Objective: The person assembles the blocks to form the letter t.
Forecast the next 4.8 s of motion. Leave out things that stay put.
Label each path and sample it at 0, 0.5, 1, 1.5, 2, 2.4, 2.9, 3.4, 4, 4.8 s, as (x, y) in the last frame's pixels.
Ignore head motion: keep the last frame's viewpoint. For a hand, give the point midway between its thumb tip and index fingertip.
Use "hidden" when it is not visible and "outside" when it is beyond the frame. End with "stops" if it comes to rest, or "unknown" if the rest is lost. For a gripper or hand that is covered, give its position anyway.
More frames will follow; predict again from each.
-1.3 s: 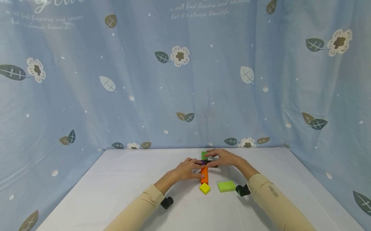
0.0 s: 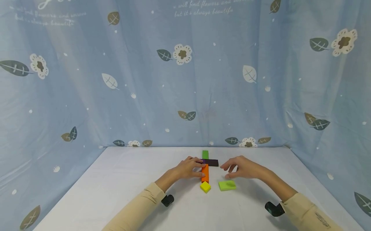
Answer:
light green rectangular block: (227, 185) (227, 185) (227, 185) (227, 185) (227, 186) (226, 185) (223, 185) (219, 186) stops
right hand: (223, 175) (228, 183) (230, 187) (231, 188) (230, 188) (229, 187) (226, 187) (222, 188) stops

